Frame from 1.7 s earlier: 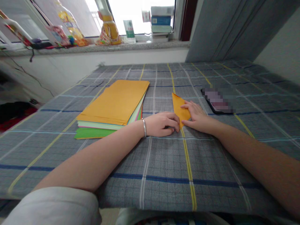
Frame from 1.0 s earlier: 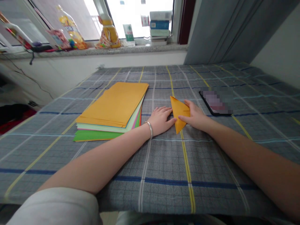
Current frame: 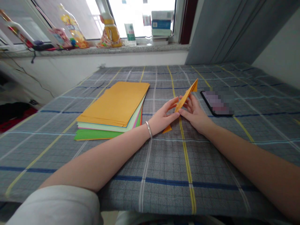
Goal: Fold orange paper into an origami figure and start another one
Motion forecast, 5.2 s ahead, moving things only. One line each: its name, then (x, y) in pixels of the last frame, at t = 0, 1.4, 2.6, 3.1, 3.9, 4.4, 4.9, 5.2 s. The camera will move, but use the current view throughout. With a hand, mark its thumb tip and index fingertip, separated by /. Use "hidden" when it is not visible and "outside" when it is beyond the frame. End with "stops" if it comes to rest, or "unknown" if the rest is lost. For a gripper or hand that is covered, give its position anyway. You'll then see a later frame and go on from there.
folded orange paper: (184, 100) (178, 107) (175, 115) (176, 114) (175, 118) stops
left hand: (179, 113)/(181, 98) (170, 110)/(171, 90) (163, 113)/(169, 107) (165, 117)/(167, 105) (161, 114)/(168, 105) (164, 117)/(172, 107) (163, 119)/(170, 112) (166, 120)/(171, 112)
right hand: (178, 110)/(185, 89) (181, 110)/(176, 101) (187, 114)/(183, 107) (188, 115)/(190, 113) (190, 115)/(187, 116) (184, 118)/(178, 112) (188, 122)/(178, 122) (184, 123)/(179, 121)

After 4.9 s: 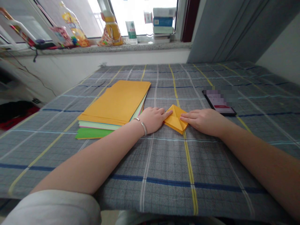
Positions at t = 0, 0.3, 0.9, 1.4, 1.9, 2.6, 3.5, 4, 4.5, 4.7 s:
left hand: (165, 119)/(171, 112) (167, 120)/(172, 111) (163, 111)/(167, 103) (164, 115)/(172, 108) (166, 117)/(172, 109) (176, 124)/(177, 113) (180, 128)/(178, 113) (180, 128)/(177, 115) (181, 128)/(177, 115) (182, 127)/(179, 112)
right hand: (190, 121)/(180, 121) (185, 122)/(180, 120) (189, 115)/(187, 114) (191, 116)/(189, 118) (186, 122)/(186, 124) (189, 124)/(184, 126) (184, 118)/(177, 111) (184, 117)/(175, 109) (184, 110)/(181, 105) (183, 111)/(183, 111)

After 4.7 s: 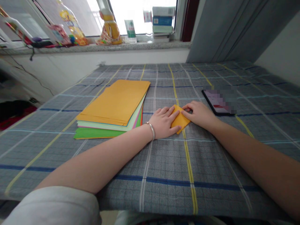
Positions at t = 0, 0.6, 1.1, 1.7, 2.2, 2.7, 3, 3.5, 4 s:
folded orange paper: (180, 120) (174, 120) (173, 122) (178, 128) (179, 126) (179, 124) (178, 121) (180, 120) (181, 115)
left hand: (182, 127)/(179, 112) (172, 106)/(175, 106) (170, 104)/(170, 107) (177, 110)/(173, 113) (174, 107)/(172, 113) (171, 106)/(167, 111) (168, 104)/(165, 110) (169, 106)/(167, 109) (166, 109)/(172, 105)
right hand: (182, 111)/(183, 111) (179, 111)/(172, 111) (177, 113)/(174, 112) (177, 112)/(179, 115) (178, 112)/(180, 114) (178, 109)/(182, 114) (181, 108)/(188, 113) (184, 105)/(190, 111) (187, 108)/(188, 103)

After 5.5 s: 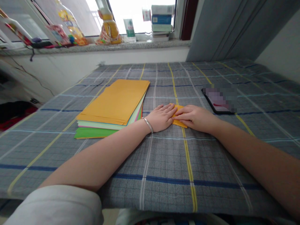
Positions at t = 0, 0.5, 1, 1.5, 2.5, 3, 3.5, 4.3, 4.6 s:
folded orange paper: (179, 116) (179, 114) (178, 116) (180, 117) (175, 115) (177, 116) (180, 120) (179, 124) (179, 125)
left hand: (174, 118)/(176, 108) (175, 119)/(176, 108) (176, 124)/(176, 108) (178, 123)/(177, 108) (164, 117)/(168, 107) (166, 114)/(167, 107) (168, 113)/(166, 112) (172, 106)/(170, 108) (171, 106)/(169, 110)
right hand: (180, 120)/(174, 121) (181, 127)/(174, 125) (185, 127)/(178, 130) (193, 130)/(187, 134) (180, 127)/(174, 114) (181, 121)/(178, 111) (184, 114)/(181, 108) (180, 110)/(184, 113) (179, 112)/(182, 114)

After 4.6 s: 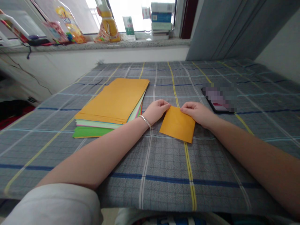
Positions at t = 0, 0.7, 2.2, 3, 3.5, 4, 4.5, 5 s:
left hand: (171, 105)/(169, 109) (175, 110)/(169, 115) (177, 125)/(179, 111) (182, 135)/(178, 111) (174, 130)/(172, 112) (170, 129)/(174, 114) (170, 128)/(172, 120) (170, 126)/(168, 123)
right hand: (178, 111)/(182, 114) (181, 106)/(184, 110) (180, 114)/(176, 106) (176, 129)/(172, 109) (183, 126)/(179, 112) (188, 128)/(179, 112) (188, 126)/(182, 119) (186, 128)/(179, 118)

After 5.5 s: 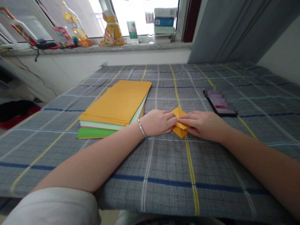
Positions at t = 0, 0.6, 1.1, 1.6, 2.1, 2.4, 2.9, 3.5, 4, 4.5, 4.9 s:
left hand: (173, 127)/(171, 123) (176, 124)/(176, 120) (169, 120)/(165, 121) (167, 116)/(163, 120) (170, 119)/(165, 121) (170, 117)/(167, 121) (171, 114)/(169, 118) (171, 117)/(165, 122) (170, 115)/(166, 119) (172, 115)/(176, 112) (176, 119)/(177, 110)
right hand: (186, 128)/(178, 122) (183, 123)/(179, 121) (192, 121)/(193, 124) (187, 118)/(191, 121) (180, 121)/(182, 123) (179, 117)/(183, 122) (181, 120)/(179, 116) (180, 117)/(181, 122) (183, 114)/(190, 119) (183, 114)/(189, 118) (184, 113)/(188, 117)

